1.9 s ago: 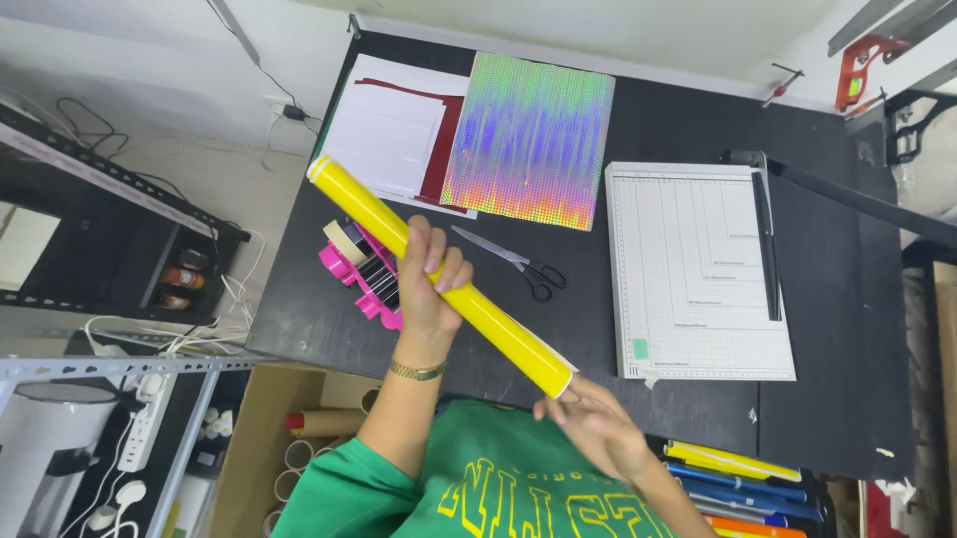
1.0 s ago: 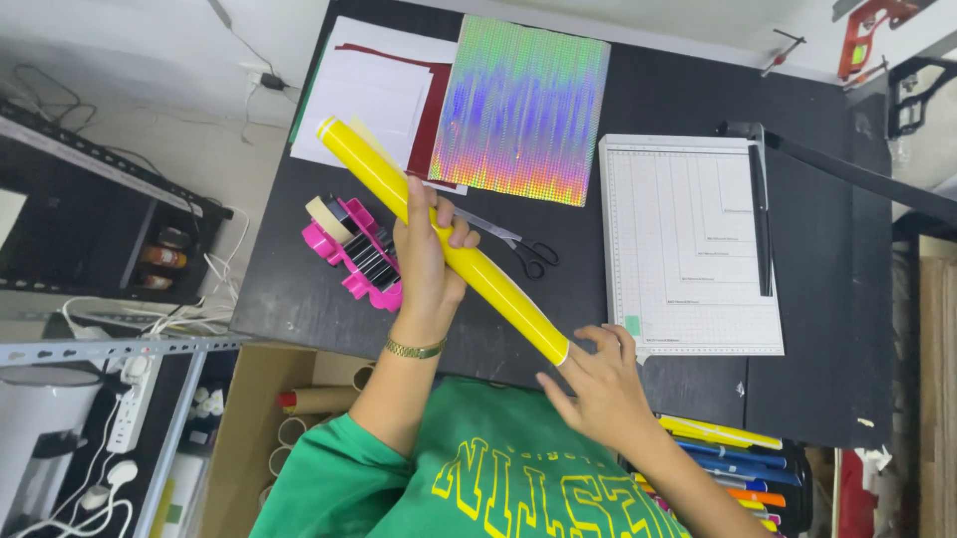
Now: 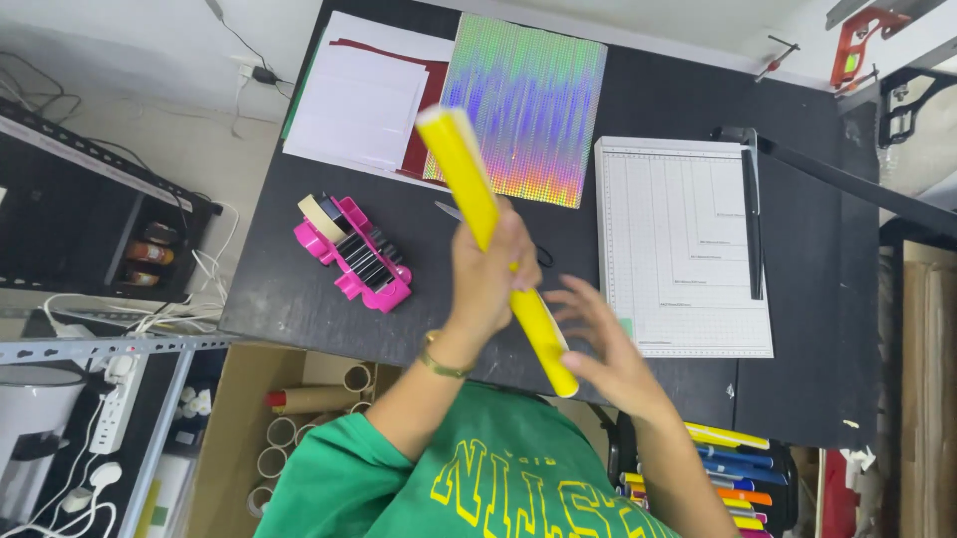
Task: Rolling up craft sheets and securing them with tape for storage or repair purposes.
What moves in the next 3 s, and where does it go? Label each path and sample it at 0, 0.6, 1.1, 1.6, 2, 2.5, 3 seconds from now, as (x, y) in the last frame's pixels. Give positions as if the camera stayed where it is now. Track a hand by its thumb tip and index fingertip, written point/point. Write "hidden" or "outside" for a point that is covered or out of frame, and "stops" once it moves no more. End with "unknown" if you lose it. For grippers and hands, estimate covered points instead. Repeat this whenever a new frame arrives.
yellow vinyl roll: (499, 254) (494, 265) (512, 402) (506, 363) (508, 342) stops
piece of masking tape: (634, 361) (634, 361) (634, 361) (634, 361) (612, 357) (501, 347) (498, 346)
left hand: (508, 210)/(509, 218) (523, 248)/(511, 251) (515, 359)/(517, 384) (513, 368)/(507, 380) (510, 353)/(511, 358) (498, 360)/(496, 348) (490, 361)/(498, 343)
right hand: (554, 357)/(565, 287) (520, 342)/(522, 347) (562, 394)/(561, 394) (663, 353)/(658, 358) (616, 352)/(607, 356) (501, 346)/(500, 362) (500, 346)/(493, 364)

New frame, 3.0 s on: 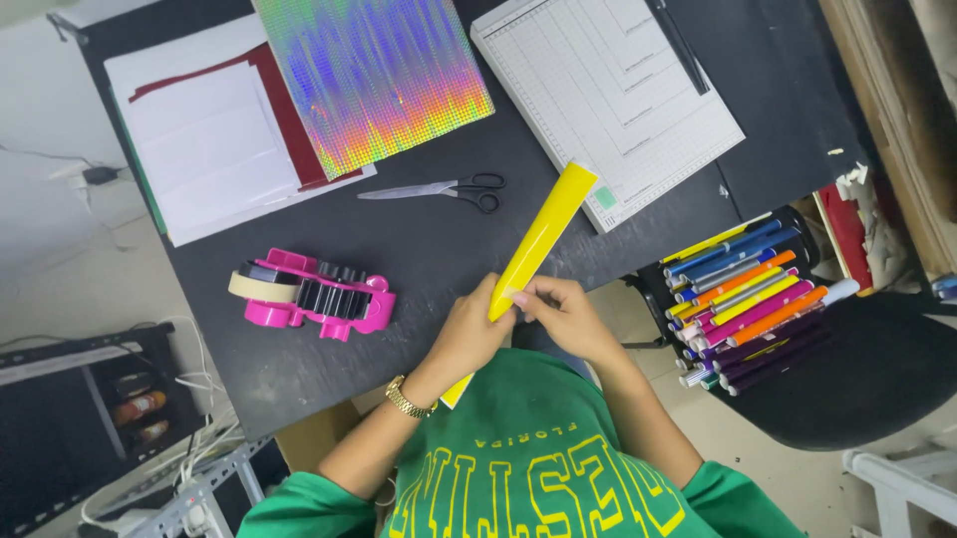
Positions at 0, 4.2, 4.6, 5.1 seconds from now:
silver holographic sheet: (374, 69) (330, 21) (463, 199) (507, 288)
left hand: (510, 311)/(506, 288) (324, 94)/(285, 54) (446, 270)/(447, 184) (473, 379)/(463, 364)
right hand: (510, 293)/(515, 313) (671, 269)/(649, 266) (620, 153)/(592, 43) (592, 298)/(614, 280)

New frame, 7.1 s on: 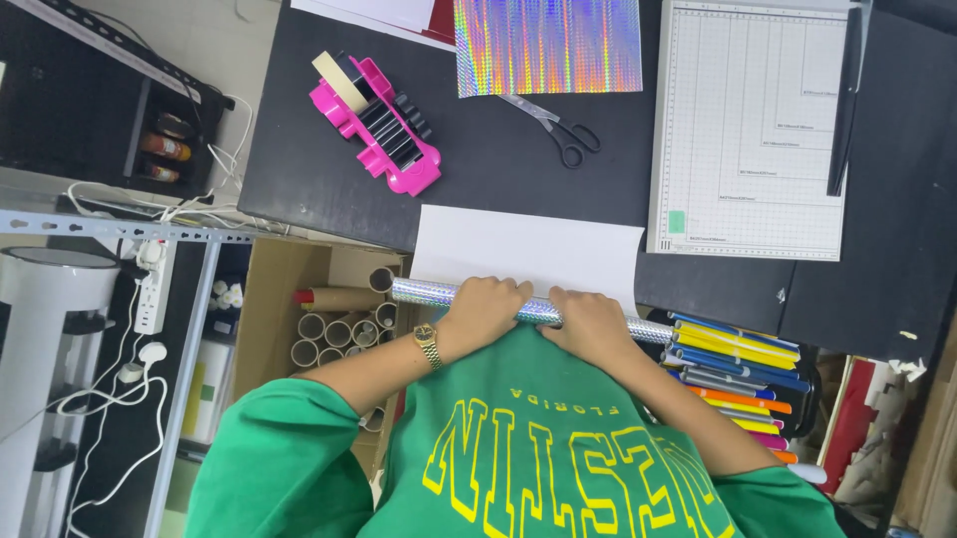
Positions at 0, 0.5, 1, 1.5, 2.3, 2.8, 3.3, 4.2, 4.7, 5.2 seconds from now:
silver holographic sheet: (529, 273) (530, 275) (534, 280) (533, 278) (533, 281) (519, 285) (481, 278) (427, 260) (430, 239) (454, 250)
left hand: (508, 321)/(517, 296) (514, 300)/(518, 297) (519, 304)/(520, 309) (514, 307)/(520, 305) (518, 310)/(516, 308) (506, 297)/(505, 300) (476, 291)/(476, 288) (446, 261)/(448, 261) (450, 251)/(452, 258) (443, 241)/(442, 249)
right hand: (545, 332)/(558, 309) (543, 328)/(559, 320) (546, 333)/(553, 323) (543, 325)/(549, 313) (544, 320)/(550, 305) (521, 324)/(529, 315) (487, 312)/(498, 289) (462, 268)/(487, 254) (470, 262)/(477, 231) (466, 260)/(473, 252)

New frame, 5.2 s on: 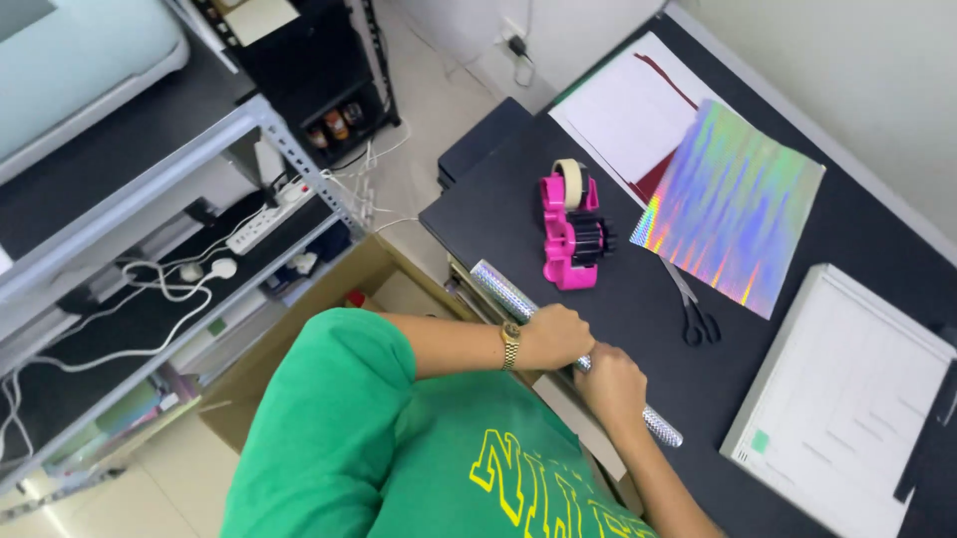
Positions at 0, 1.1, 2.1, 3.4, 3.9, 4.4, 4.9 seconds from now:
silver holographic sheet: (577, 356) (576, 383) (521, 360) (547, 215) (596, 213) (591, 219) (535, 210)
left hand: (573, 343)/(567, 348) (568, 391)/(554, 380) (506, 380)/(501, 373) (539, 244)/(544, 248) (591, 235)/(586, 231) (586, 239)/(581, 230) (540, 227)/(542, 231)
right hand: (583, 369)/(591, 366) (575, 383)/(575, 385) (573, 344)/(582, 315) (580, 294)/(580, 281) (570, 276)/(575, 276) (575, 271)/(574, 272) (608, 233)/(601, 210)

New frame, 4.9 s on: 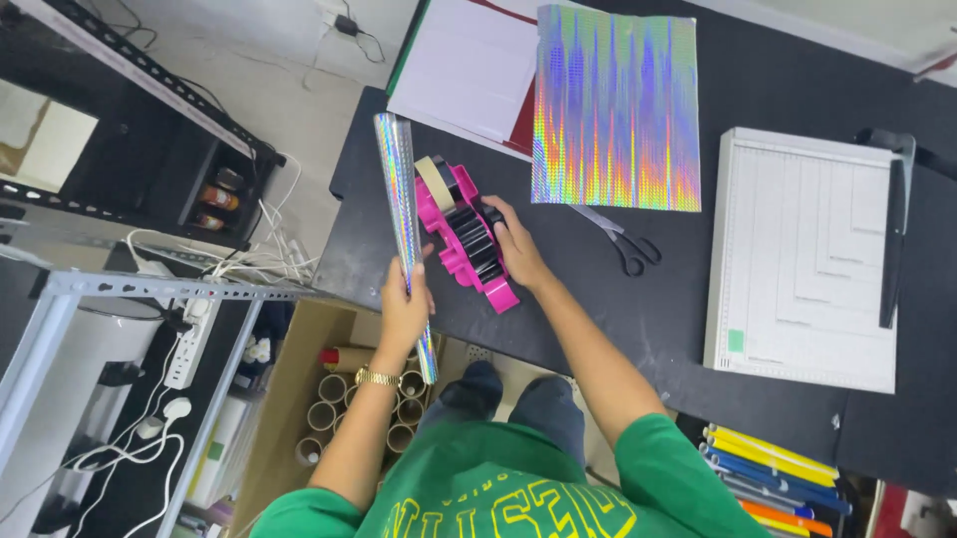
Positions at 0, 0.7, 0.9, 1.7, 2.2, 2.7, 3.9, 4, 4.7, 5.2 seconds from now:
silver holographic sheet: (407, 247) (404, 268) (410, 236) (409, 231) (391, 290) (463, 230) (561, 333) (578, 335) (730, 362) (781, 385)
piece of masking tape: hidden hidden hidden hidden (477, 282) (471, 288) (571, 360) (587, 365) (739, 404) (759, 401)
left hand: (419, 263)/(426, 262) (415, 278)/(426, 275) (422, 260)/(425, 260) (419, 250)/(424, 250) (402, 300)/(413, 312) (461, 260)/(454, 245) (555, 349)/(564, 349) (570, 353)/(578, 353) (705, 394)/(709, 349) (761, 420)/(760, 357)
right hand: (500, 219)/(483, 198) (533, 258)/(528, 259) (514, 306)/(513, 284) (504, 264)/(513, 244) (485, 288)/(483, 282) (474, 302)/(474, 298) (572, 355)/(577, 332) (588, 358)/(597, 336) (725, 399)/(809, 334) (760, 402)/(814, 356)

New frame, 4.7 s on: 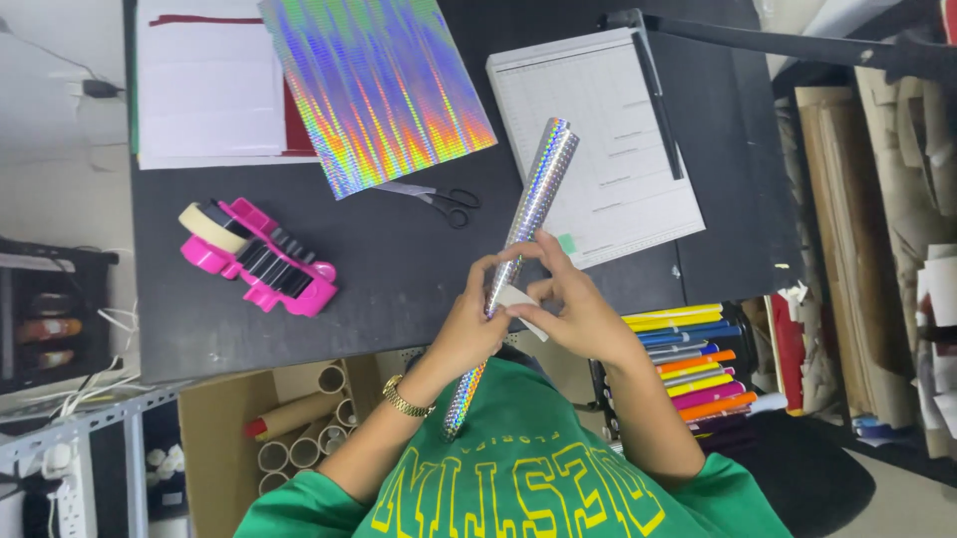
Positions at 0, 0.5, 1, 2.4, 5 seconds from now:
silver holographic sheet: (510, 272) (567, 271) (562, 268) (530, 265) hidden
silver holographic sheet: (380, 85) (380, 85) (380, 85) (380, 85) (403, 65)
piece of masking tape: (520, 306) (554, 293) (558, 299) (510, 328) hidden
left hand: (507, 308)/(502, 267) (560, 308)/(550, 253) (538, 276)/(564, 275) (519, 386)/(498, 391) (400, 140)/(347, 136)
right hand: (518, 306)/(539, 222) (559, 293)/(577, 235) (554, 307)/(565, 290) (523, 335)/(545, 308) unknown

